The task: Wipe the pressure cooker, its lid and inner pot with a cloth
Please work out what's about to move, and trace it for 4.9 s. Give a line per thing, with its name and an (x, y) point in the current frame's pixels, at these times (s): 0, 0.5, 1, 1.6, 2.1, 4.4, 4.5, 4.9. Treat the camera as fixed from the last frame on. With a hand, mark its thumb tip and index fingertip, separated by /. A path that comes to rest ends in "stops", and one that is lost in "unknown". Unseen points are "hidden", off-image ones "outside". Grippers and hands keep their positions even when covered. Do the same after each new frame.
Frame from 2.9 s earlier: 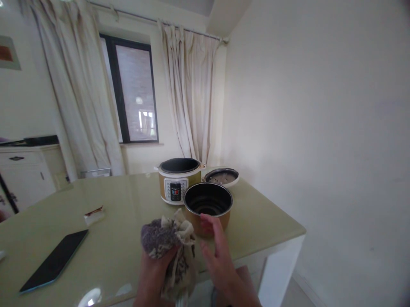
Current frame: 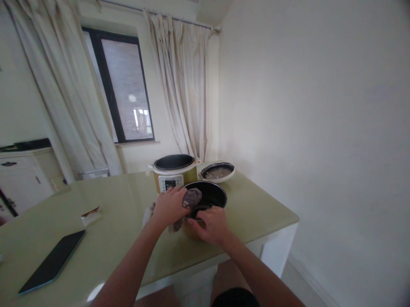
gray and cream cloth: (181, 206) (177, 200) (175, 195) (214, 200) (176, 192) hidden hidden (189, 219)
copper-colored inner pot with black lining: (204, 206) (196, 207) (196, 207) (198, 207) (196, 209) (192, 215) stops
right hand: (189, 220)/(199, 223) (190, 223)/(198, 219) (188, 223)/(199, 221) (189, 222)/(196, 221) (188, 223)/(198, 222) (188, 232)/(198, 229) stops

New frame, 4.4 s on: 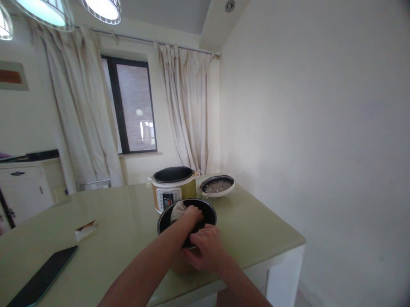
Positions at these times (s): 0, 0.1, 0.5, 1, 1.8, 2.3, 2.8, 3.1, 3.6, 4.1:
gray and cream cloth: hidden hidden (186, 237) (183, 223) (179, 202) (164, 219) (171, 216) (174, 214) (190, 235) (191, 236)
right hand: (183, 252)/(194, 249) (182, 252)/(193, 248) (181, 249)/(194, 248) (181, 249)/(194, 248) (181, 247)/(194, 246) (180, 246)/(194, 244) stops

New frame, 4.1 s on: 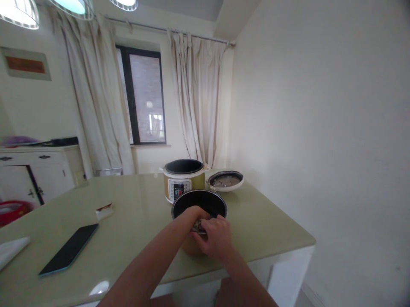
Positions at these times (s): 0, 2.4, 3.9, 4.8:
gray and cream cloth: (199, 227) (203, 222) (198, 225) (191, 226)
left hand: (213, 228)/(211, 224) (209, 219)/(207, 212) (196, 222)/(199, 215) (195, 227)/(197, 226)

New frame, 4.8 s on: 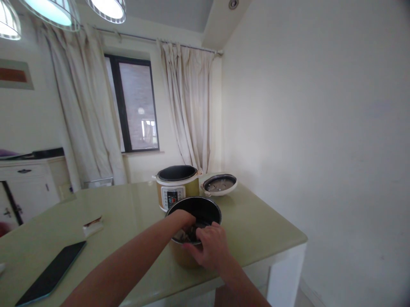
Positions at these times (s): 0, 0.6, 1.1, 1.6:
gray and cream cloth: (186, 234) (205, 210) (186, 222) hidden
left hand: (190, 235)/(192, 234) (210, 224)/(214, 224) (197, 207)/(201, 207) unknown
right hand: (184, 245)/(198, 242) (186, 242)/(197, 241) (187, 241)/(197, 238) (188, 238)/(199, 234)

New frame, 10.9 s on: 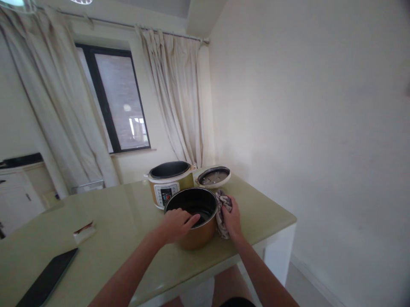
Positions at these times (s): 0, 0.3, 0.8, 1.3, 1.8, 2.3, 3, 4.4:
gray and cream cloth: (222, 211) (215, 227) (220, 230) (214, 227) (219, 233) (219, 215) (220, 218) (263, 214)
copper-colored inner pot with black lining: (191, 217) (183, 221) (188, 223) (179, 225) (185, 224) (187, 225) (191, 228) (244, 196)
left hand: (201, 217)/(193, 226) (213, 223)/(206, 225) (202, 239)/(192, 238) (207, 231)/(201, 229) (201, 239)/(197, 235) (198, 247)/(189, 246) (207, 256)/(195, 245) (241, 208)/(234, 201)
right hand: (225, 204)/(225, 197) (217, 219)/(220, 208) (219, 220)/(222, 211) (211, 218)/(214, 210) (216, 224)/(220, 214) (215, 201)/(213, 197) (215, 200)/(214, 198) (266, 211)/(271, 207)

